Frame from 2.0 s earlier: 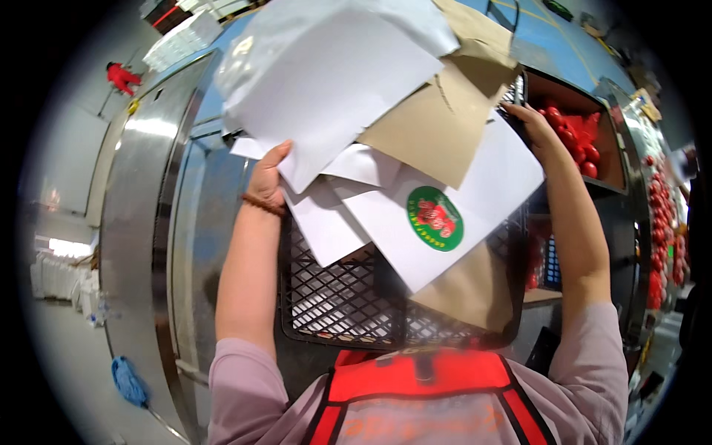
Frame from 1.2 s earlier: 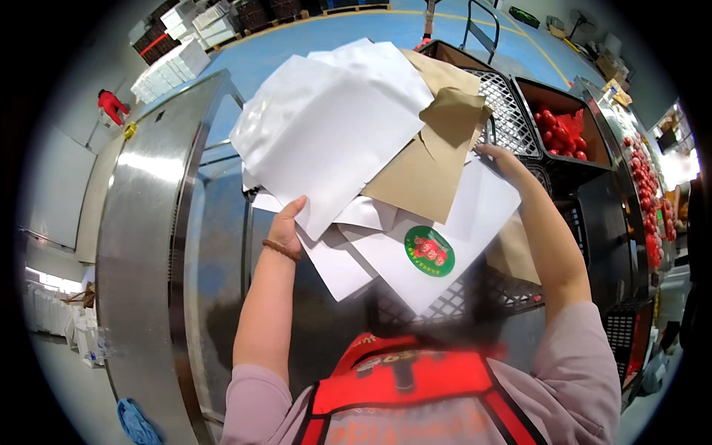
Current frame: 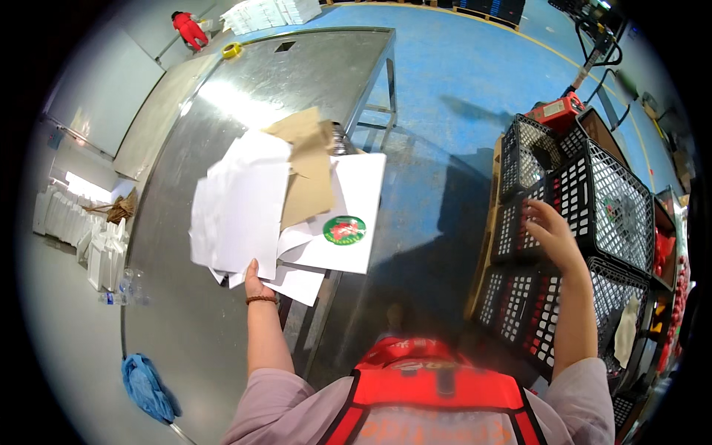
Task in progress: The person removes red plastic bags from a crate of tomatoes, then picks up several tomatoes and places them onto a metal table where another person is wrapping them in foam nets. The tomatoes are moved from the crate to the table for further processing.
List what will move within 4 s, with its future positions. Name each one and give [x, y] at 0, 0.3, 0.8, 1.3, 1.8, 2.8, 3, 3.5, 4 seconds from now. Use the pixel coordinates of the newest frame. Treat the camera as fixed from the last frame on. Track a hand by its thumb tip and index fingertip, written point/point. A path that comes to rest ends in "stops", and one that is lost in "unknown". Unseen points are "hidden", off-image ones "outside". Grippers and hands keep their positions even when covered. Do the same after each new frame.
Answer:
stack of white and brown paper sheets: [284, 206] [298, 190] [366, 217] stops
torn piece of white and brown paper: [626, 330] [626, 330] [639, 327] [643, 354] [629, 349] [628, 357] stops
black lattice crate lid: [615, 317] [615, 317] [615, 317] [619, 319] [622, 322] [622, 330] [621, 331] [645, 340] [625, 329]
left hand: [253, 259]/[259, 253] [273, 241]/[287, 235] [524, 265]/[515, 257] [603, 315]/[598, 313] [589, 366]/[580, 372] [591, 378]/[574, 388] [590, 377]/[574, 390] [633, 362]/[627, 376] [591, 369]/[576, 379]
right hand: [530, 226]/[529, 203] [615, 325]/[626, 320] [629, 340]/[642, 332] [656, 361]/[654, 359] [642, 356]/[640, 356] [641, 366]/[639, 364] [642, 367]/[639, 366] [641, 362]/[637, 361] [641, 366]/[636, 371]

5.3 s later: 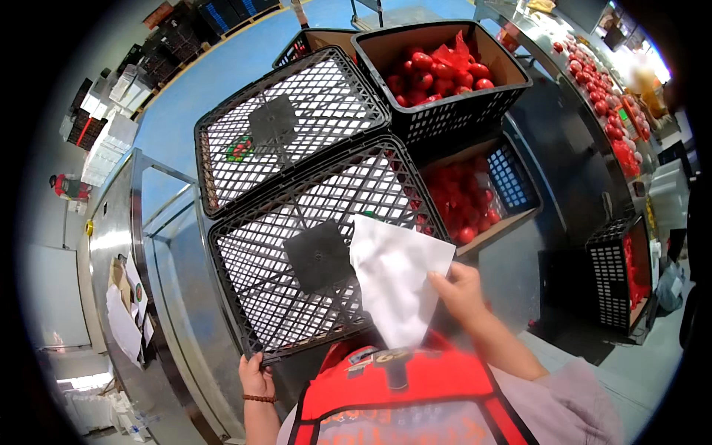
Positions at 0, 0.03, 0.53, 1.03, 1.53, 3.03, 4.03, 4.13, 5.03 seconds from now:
torn piece of white and brown paper: [398, 276] [399, 277] [404, 292] [392, 302] [390, 299] [289, 123] stops
black lattice crate lid: [318, 256] [319, 256] [312, 265] [302, 274] [304, 263] [312, 264] [310, 251] [309, 250] [303, 241]
left hand: [258, 350]/[253, 346] [259, 352]/[255, 348] [258, 362]/[255, 357] [256, 369]/[253, 357] [252, 361]/[255, 351] [237, 333]/[233, 334] [207, 232]/[205, 226] [208, 230]/[209, 226] [207, 222]/[201, 231]
right hand: [435, 274]/[433, 272] [436, 275]/[433, 273] [432, 303]/[437, 284] [421, 310]/[426, 296] [422, 305]/[427, 288] [377, 141]/[396, 145] [376, 143]/[398, 148] [376, 142]/[399, 148] [366, 137]/[377, 135]

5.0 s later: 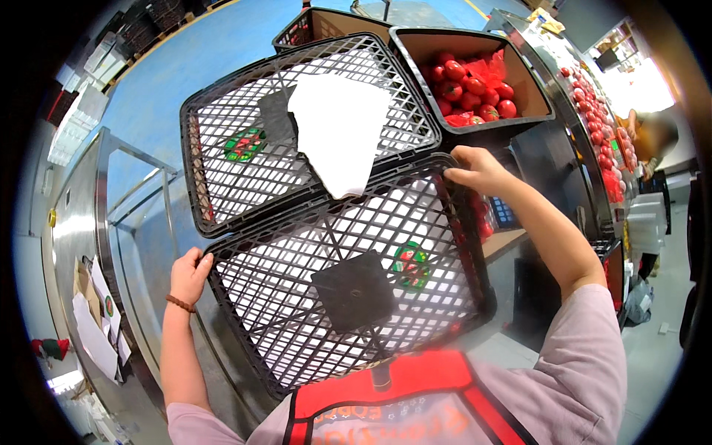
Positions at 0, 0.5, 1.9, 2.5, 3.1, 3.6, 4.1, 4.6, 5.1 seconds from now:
torn piece of white and brown paper: [339, 129] [339, 129] [339, 129] [343, 182] [333, 186] [343, 189] [511, 31] [101, 441] [89, 395]
black lattice crate lid: [353, 290] [352, 290] [304, 332] [90, 416] [139, 405] stops
white paper sheet with green logo and brown back: [353, 290] [353, 290] [353, 290] [353, 290] [353, 290] [326, 294] [244, 355] [101, 331] [62, 325]
left hand: [208, 256]/[198, 267] [207, 261]/[191, 271] [192, 398]/[190, 387] outside [159, 369]/[152, 356] [244, 359]/[226, 340] [227, 390]/[194, 363] [130, 409]/[127, 393] [98, 368]/[98, 360]
right hand: [445, 175]/[454, 173] [464, 255]/[483, 241] [478, 348]/[474, 311] [337, 256]/[373, 213] [378, 238]/[412, 224] [416, 212]/[430, 215] [616, 294]/[627, 252] [154, 414]/[146, 413] [180, 384]/[161, 376]

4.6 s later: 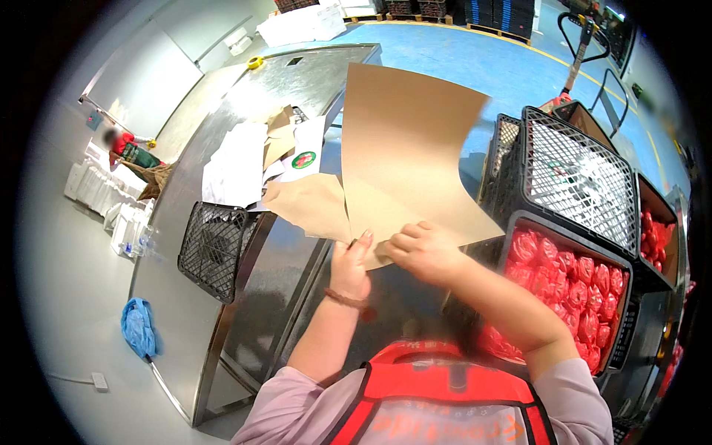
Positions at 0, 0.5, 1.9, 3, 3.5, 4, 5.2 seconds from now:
torn piece of white and brown paper: [309, 205] [215, 183] [288, 250] stops
white paper sheet with green logo and brown back: [409, 156] [241, 119] [299, 181] stops
bunch of red plastic bags: [556, 289] [556, 289] [556, 289] [589, 308] [607, 307] [575, 297] [581, 347]
left hand: [365, 233]/[367, 220] [249, 180]/[255, 177] [579, 307]/[598, 295] [585, 295]/[586, 284] [618, 319]/[622, 296] [594, 295]/[599, 289] [574, 336]/[582, 325]
right hand: [403, 262]/[392, 253] [463, 261]/[464, 240] [595, 343]/[609, 324] [613, 317]/[619, 300] [620, 315]/[621, 304] [614, 304]/[615, 303] [609, 348]/[616, 340]

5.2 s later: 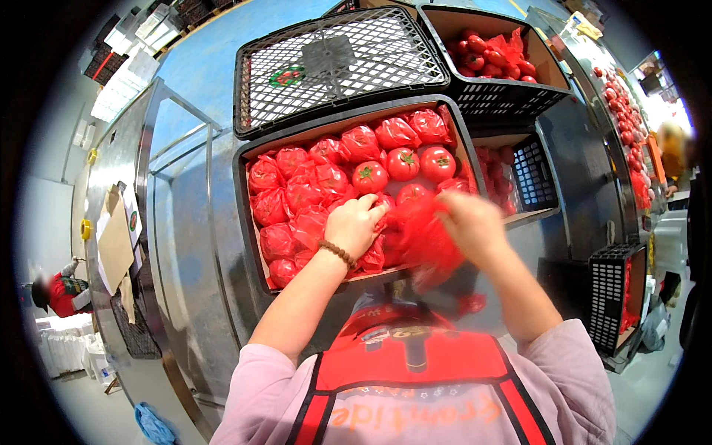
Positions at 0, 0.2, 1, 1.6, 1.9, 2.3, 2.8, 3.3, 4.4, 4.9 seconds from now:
bunch of red plastic bags: [406, 234] [383, 241] [254, 223] [344, 202] [315, 224] [300, 199] [312, 199] [298, 221] [266, 193] [280, 186]
left hand: [379, 226]/[381, 208] [375, 225]/[380, 217] [202, 225]/[202, 223] [341, 253]/[341, 243] [282, 224]/[281, 212] [273, 206]/[268, 178] [289, 205]/[289, 191] [305, 284]/[280, 250] [295, 232]/[272, 201] [262, 210]/[259, 199]
right hand: [441, 216]/[444, 200] [422, 241]/[422, 219] [444, 199]/[442, 193] [411, 205]/[407, 172] [382, 208]/[360, 182] [330, 169]/[316, 150] [337, 199]/[331, 188] [429, 154]/[429, 132] [380, 200]/[366, 187] [327, 189]/[320, 177]

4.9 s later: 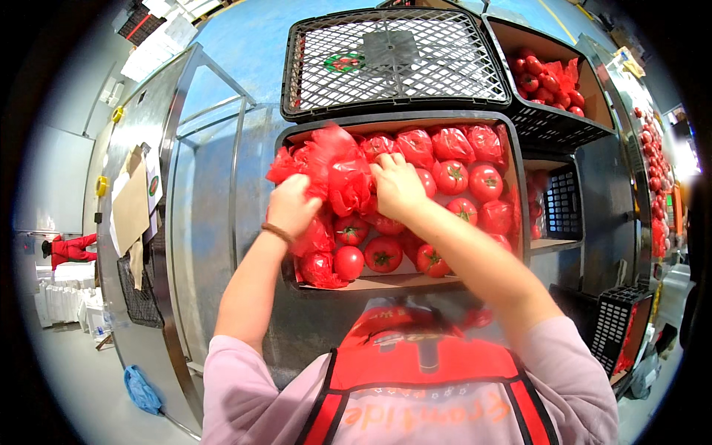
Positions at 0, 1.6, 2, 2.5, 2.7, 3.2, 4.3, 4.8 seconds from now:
bunch of red plastic bags: [330, 172] [333, 154] [347, 149] [318, 119] [420, 180] [406, 225] [400, 185] [232, 219]
left hand: [309, 194]/[307, 182] [359, 160]/[360, 135] [347, 141]/[350, 132] [275, 88]/[270, 63] [434, 204]/[424, 126] [389, 231]/[391, 206] [386, 157]/[391, 149] [256, 201]/[264, 179]
right hand: [379, 186]/[374, 172] [536, 167]/[536, 151] [487, 175]/[479, 129] [496, 120]/[499, 102] [428, 171]/[432, 135] [483, 145]/[486, 138] [554, 119]/[557, 115] [515, 153]/[513, 146]

